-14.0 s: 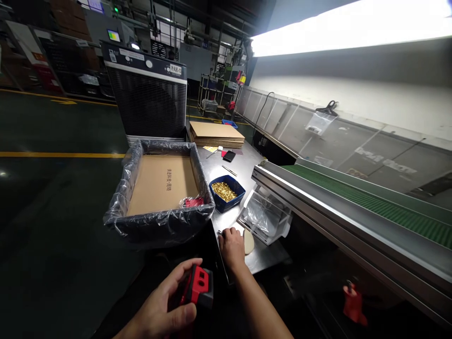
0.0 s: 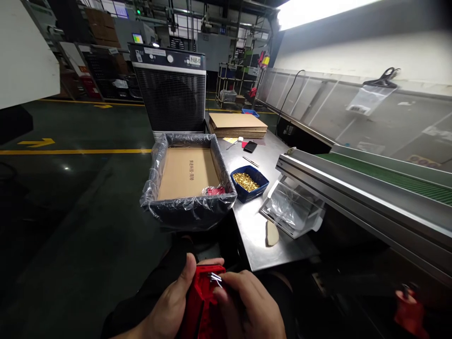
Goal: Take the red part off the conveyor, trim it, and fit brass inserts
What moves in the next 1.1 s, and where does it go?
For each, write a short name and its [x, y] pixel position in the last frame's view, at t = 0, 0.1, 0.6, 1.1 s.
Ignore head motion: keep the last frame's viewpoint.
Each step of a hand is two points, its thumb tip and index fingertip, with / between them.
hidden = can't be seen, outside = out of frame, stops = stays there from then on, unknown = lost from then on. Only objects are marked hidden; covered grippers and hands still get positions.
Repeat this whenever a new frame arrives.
left hand: [191, 254]/[219, 261] [192, 253]/[220, 261] [198, 255]/[226, 270] [201, 254]/[225, 275]

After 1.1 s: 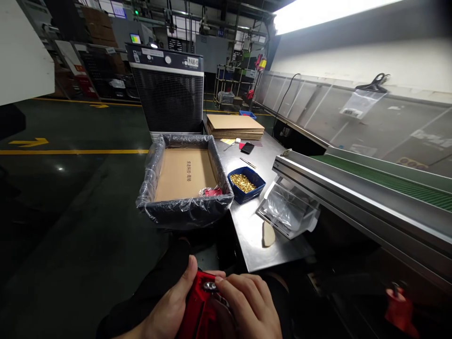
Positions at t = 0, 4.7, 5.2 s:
red and black plastic housing: [201, 306] [224, 301] [229, 301]
small metal clippers: [210, 287] [259, 264] [264, 273]
right hand: [221, 295]/[217, 282] [263, 269]/[249, 275] [274, 276]/[254, 280]

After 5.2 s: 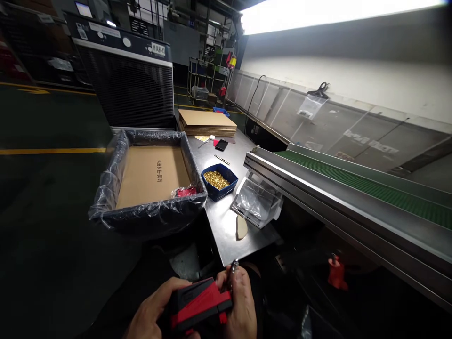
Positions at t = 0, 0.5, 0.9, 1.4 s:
red and black plastic housing: [200, 305] [202, 308] [201, 305] [189, 292]
small metal clippers: [234, 268] [241, 269] [238, 235] [221, 244]
right hand: [242, 269]/[225, 277] [246, 275]/[232, 273] [238, 248]/[236, 245] [221, 242]/[224, 240]

